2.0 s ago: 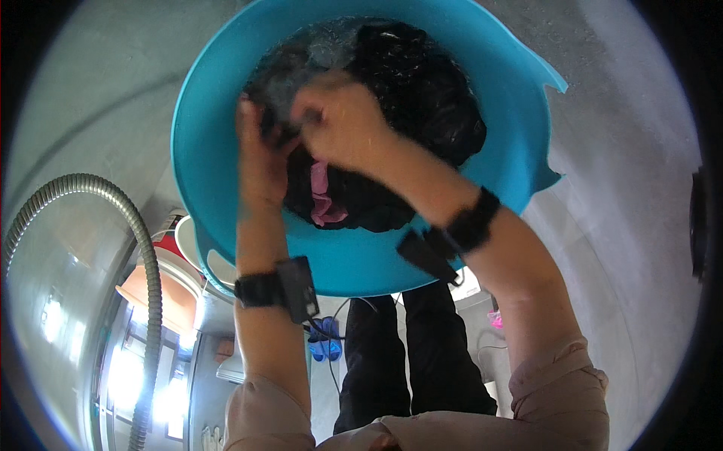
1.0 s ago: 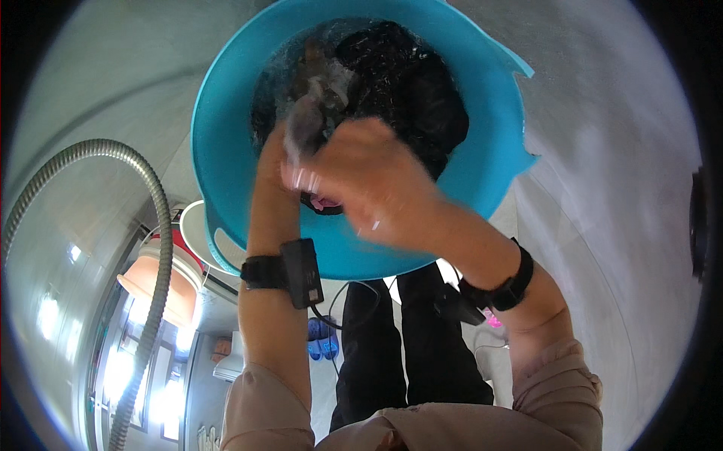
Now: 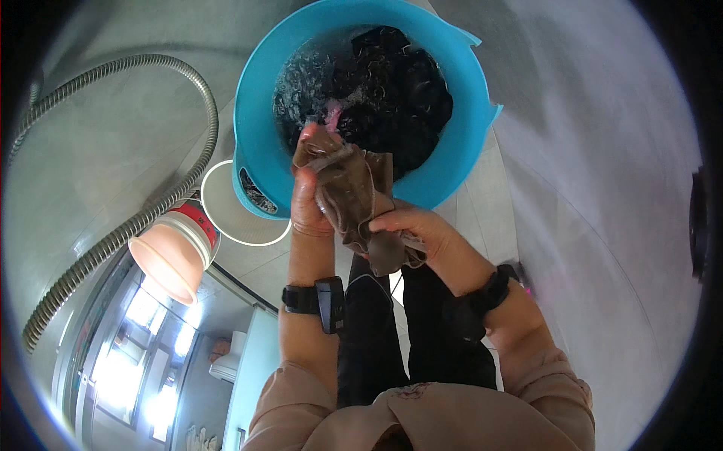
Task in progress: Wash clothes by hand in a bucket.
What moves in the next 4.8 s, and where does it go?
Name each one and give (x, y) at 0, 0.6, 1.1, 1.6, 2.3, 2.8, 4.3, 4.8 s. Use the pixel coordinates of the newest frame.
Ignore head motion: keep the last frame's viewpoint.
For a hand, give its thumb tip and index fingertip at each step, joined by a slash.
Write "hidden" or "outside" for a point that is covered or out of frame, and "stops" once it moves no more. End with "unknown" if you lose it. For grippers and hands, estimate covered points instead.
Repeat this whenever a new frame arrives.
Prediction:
small beige garment: (357, 197) (354, 166) (246, 252) (256, 191) stops
pink garment: (333, 114) (333, 114) (333, 114) (337, 119) (323, 188) (316, 134) (332, 81) (304, 108)
left hand: (297, 177)/(320, 127) (346, 162)/(337, 157) (258, 255)/(245, 245) (340, 139)/(335, 113) (281, 269)/(275, 247) (233, 247)/(220, 212) (337, 122)/(331, 124) (304, 114)/(314, 108)
right hand: (374, 228)/(349, 214) (362, 199)/(361, 180) (371, 219)/(376, 186) (381, 202)/(385, 189) (355, 178)/(349, 141) (372, 173)/(362, 151) (353, 93)/(357, 69) (294, 148)/(299, 122)

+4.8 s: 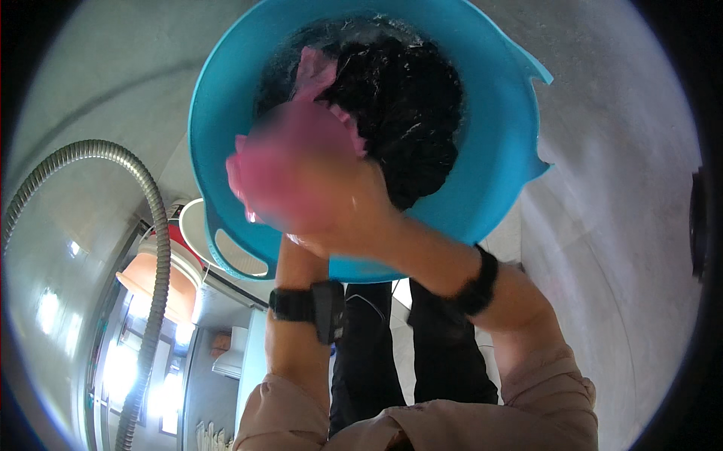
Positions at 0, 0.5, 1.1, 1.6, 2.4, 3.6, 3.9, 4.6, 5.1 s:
pink garment: (296, 152) (337, 85) (327, 119) (370, 110) (342, 149) (365, 115) (349, 173) (339, 120) (309, 212)
left hand: (297, 142)/(310, 128) (333, 125)/(320, 100) (303, 130)/(310, 120) (338, 152)/(303, 135) (263, 253)/(247, 243) (330, 140)/(336, 133) (288, 215)/(297, 187) (333, 143)/(326, 127) (244, 285)/(244, 249)
right hand: (287, 219)/(290, 182) (366, 119)/(348, 80) (321, 148)/(336, 132) (388, 102)/(379, 59) (478, 104)/(482, 96) (400, 103)/(397, 98) (338, 284)/(317, 262) (366, 103)/(362, 94) (453, 180)/(454, 156)

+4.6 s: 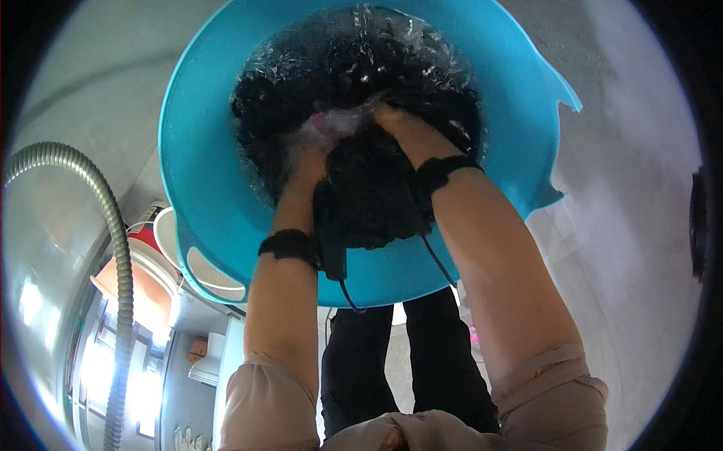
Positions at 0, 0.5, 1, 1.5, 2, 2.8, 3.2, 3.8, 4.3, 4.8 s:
pink garment: (332, 124) (308, 146) (258, 193) (355, 109) (349, 127) (385, 221) (417, 305) (400, 242) (390, 190) (407, 169)
left hand: (324, 149)/(317, 131) (217, 313)/(218, 268) outside/(181, 419) (351, 170)/(332, 125) (314, 167)/(300, 147) (295, 299)/(277, 277) outside outside (359, 426)/(364, 417) outside
right hand: (363, 108)/(359, 98) (494, 214)/(502, 185) unknown

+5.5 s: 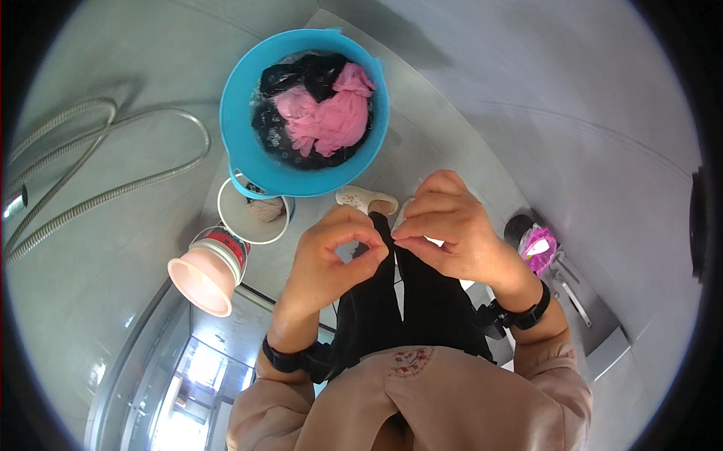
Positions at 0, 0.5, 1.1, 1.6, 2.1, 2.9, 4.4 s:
left hand: (379, 252)/(375, 247) (419, 210)/(422, 196) (421, 203)/(425, 196) (423, 205)/(425, 197) (420, 200)/(424, 191) (402, 199)/(405, 190) (503, 251)/(511, 239)
right hand: (409, 244)/(407, 236) (527, 240)/(531, 231) (552, 258)/(552, 255) (510, 273)/(524, 273) (549, 276)/(534, 258) (549, 260)/(545, 254) (513, 271)/(528, 237)

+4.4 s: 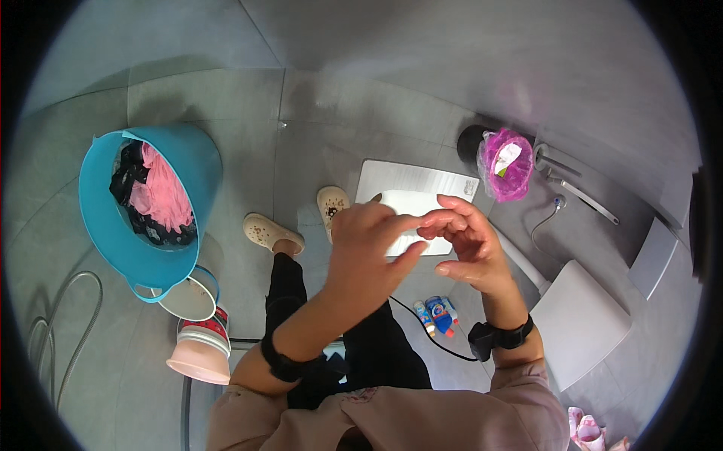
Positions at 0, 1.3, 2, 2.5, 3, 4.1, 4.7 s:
left hand: (409, 244)/(410, 222) (412, 242)/(416, 238) (337, 236)/(330, 209) (335, 247)/(329, 222) (330, 245)/(323, 220) (283, 258)/(269, 234) (188, 234)/(167, 218)
right hand: (437, 273)/(443, 200) (440, 239)/(440, 226) (517, 178)/(516, 174) (512, 182)/(511, 185) (496, 194)/(501, 200) (502, 217)/(454, 205) (381, 245)/(355, 221)

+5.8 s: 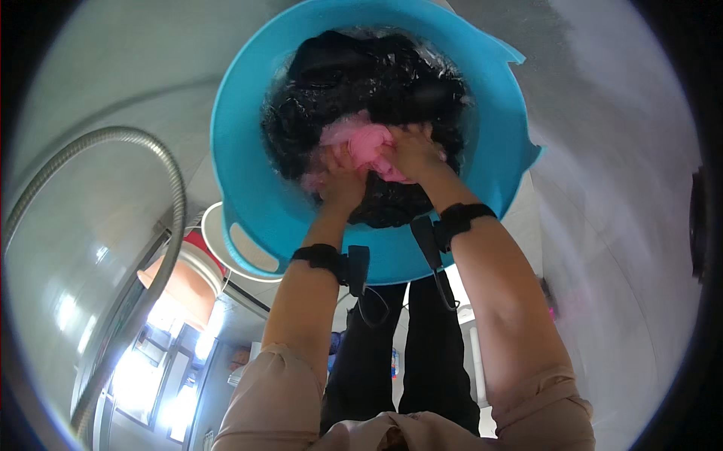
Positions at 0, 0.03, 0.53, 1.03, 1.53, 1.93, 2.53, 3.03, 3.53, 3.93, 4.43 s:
pink garment: (361, 147) (359, 147) (345, 174) (364, 140) (349, 156) (351, 133) (350, 148) (383, 194) (322, 312) (334, 345) (309, 283)
left hand: (362, 168)/(341, 142) (361, 165)/(338, 142) (322, 135)/(341, 139) (346, 164)/(328, 130) (288, 156)/(281, 139) (304, 167)/(274, 148) (353, 171)/(337, 145) (339, 215)/(327, 193) (322, 393)/(294, 404) (296, 387)/(275, 370) (238, 256)/(277, 196)
right hand: (377, 150)/(384, 122) (378, 146)/(385, 122) (344, 199)/(353, 177) (379, 168)/(388, 121) (403, 186)/(388, 161) (413, 120)/(410, 69) (403, 152)/(407, 138) (463, 230)/(439, 208) (388, 179)/(341, 181) (346, 260)/(322, 250) (346, 317)/(316, 270)

